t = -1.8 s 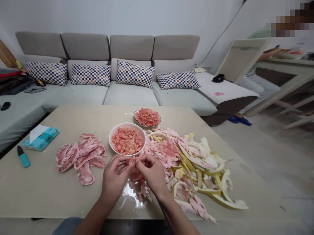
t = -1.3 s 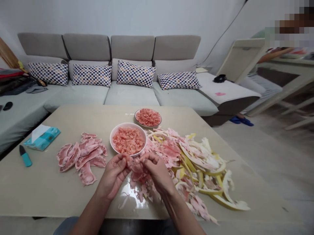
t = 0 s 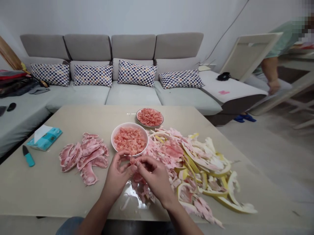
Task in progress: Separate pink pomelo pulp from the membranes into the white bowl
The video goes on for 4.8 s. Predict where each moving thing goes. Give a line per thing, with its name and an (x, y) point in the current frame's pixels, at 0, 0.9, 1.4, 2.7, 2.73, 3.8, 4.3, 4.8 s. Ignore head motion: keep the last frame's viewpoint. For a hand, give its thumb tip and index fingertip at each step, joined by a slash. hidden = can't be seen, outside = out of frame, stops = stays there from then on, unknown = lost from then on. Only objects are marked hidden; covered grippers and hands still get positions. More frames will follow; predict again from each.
left hand: (134, 164)/(129, 154) (130, 149)/(129, 145) (132, 159)/(134, 155) (131, 160)/(129, 154) (131, 160)/(130, 155) (127, 158)/(126, 154) (127, 159)/(126, 154) (129, 159)/(129, 155)
right hand: (136, 162)/(134, 163) (138, 157)/(138, 162) (138, 159)/(135, 161) (137, 162)/(137, 159) (136, 162)/(136, 158) (140, 155)/(141, 162) (141, 155)/(142, 161) (143, 156)/(143, 162)

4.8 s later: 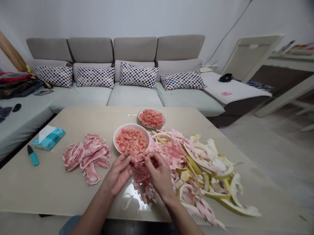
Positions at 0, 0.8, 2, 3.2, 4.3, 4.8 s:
left hand: (131, 159)/(131, 155) (139, 164)/(138, 157) (138, 168)/(137, 162) (126, 148)/(130, 140) (134, 159)/(139, 161) (135, 161)/(134, 157)
right hand: (145, 157)/(145, 162) (146, 157)/(145, 160) (150, 158)/(148, 161) (148, 153)/(148, 159) (144, 158)/(145, 163) (139, 162)/(137, 160)

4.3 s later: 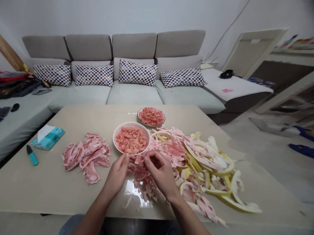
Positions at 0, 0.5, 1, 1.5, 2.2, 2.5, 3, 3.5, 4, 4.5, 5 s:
small pomelo piece with thin membrane: (138, 160) (136, 159) (138, 165) (139, 165) (138, 161) (137, 162) (137, 163) (144, 161) (145, 160) hidden hidden
left hand: (133, 158)/(138, 160) (135, 160)/(133, 156) (138, 166)/(139, 161) (135, 164)/(136, 157) (135, 160)/(133, 158) (135, 161)/(133, 158) (136, 163)/(135, 161) (124, 154)/(123, 150) (121, 151)/(119, 148) (131, 131)/(130, 129) (95, 150)/(96, 147)
right hand: (144, 156)/(145, 161) (139, 161)/(137, 159) (140, 159)/(140, 163) (141, 158)/(140, 164) (140, 157)/(140, 161) (139, 157)/(140, 161) (140, 157)/(141, 163) (149, 157)/(143, 157) (150, 163)/(145, 158) (140, 171)/(137, 174) (141, 175)/(139, 180)

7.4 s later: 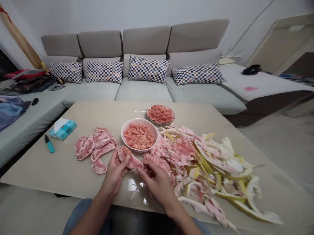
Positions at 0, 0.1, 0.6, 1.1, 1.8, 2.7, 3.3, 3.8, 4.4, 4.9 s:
whole pink pomelo segment: (130, 159) (128, 159) (134, 165) (134, 161) (140, 167) (139, 166) (127, 158) (129, 159) (130, 161) (127, 157)
left hand: (129, 156)/(126, 150) (128, 155)/(124, 149) (133, 160)/(129, 154) (131, 157)/(132, 157) (138, 164)/(142, 162) (137, 164)/(139, 159) (127, 157)/(126, 154) (128, 158)/(129, 155) (132, 162)/(130, 158) (126, 156)/(125, 155)
right hand: (138, 168)/(136, 165) (140, 167)/(138, 165) (149, 160)/(147, 166) (137, 167)/(136, 166) (143, 168)/(144, 173) (142, 170)/(141, 172) (150, 164)/(148, 164) (144, 170)/(135, 171) (138, 174)/(136, 177) (140, 169)/(136, 167)

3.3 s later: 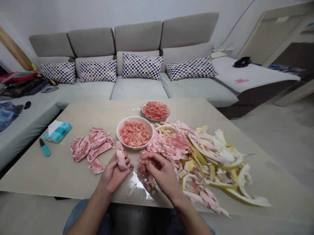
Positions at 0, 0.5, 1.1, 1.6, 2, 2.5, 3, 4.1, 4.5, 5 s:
whole pink pomelo segment: (121, 157) (123, 157) (125, 160) (121, 155) (126, 157) (122, 157) (127, 159) (124, 157) (121, 157) (121, 154)
left hand: (121, 156)/(121, 153) (123, 156)/(123, 154) (126, 160)/(124, 157) (121, 154)/(120, 153) (128, 159)/(125, 158) (126, 158)/(125, 155) (129, 160)/(127, 160) (119, 152)/(127, 150) (119, 152)/(120, 153) (123, 155)/(123, 152)
right hand: (144, 160)/(142, 161) (138, 167)/(130, 168) (134, 172)/(131, 174) (134, 167)/(131, 164) (132, 169)/(129, 170) (130, 170)/(127, 168) (134, 171)/(131, 172) (134, 166)/(129, 167) (139, 163)/(136, 167) (144, 161)/(138, 160)

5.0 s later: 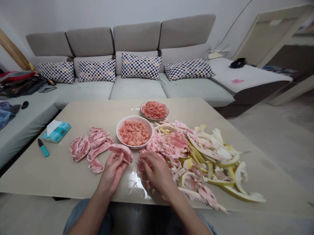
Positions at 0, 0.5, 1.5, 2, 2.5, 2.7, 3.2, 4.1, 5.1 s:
whole pink pomelo segment: (122, 153) (127, 157) (132, 159) (130, 160) (127, 158) (129, 160) (133, 163) (123, 158) (129, 165)
left hand: (124, 154)/(123, 151) (129, 159)/(129, 152) (135, 165)/(135, 157) (133, 164)/(134, 159) (127, 162)/(127, 149) (128, 161)/(132, 151) (134, 164)/(137, 154) (119, 150)/(127, 148) (130, 161)/(131, 149)
right hand: (145, 160)/(139, 159) (145, 160)/(140, 156) (142, 166)/(139, 165) (142, 167)/(138, 166) (148, 160)/(145, 164) (145, 160)/(140, 158) (141, 168)/(136, 167) (146, 163)/(140, 165) (133, 172)/(134, 177)

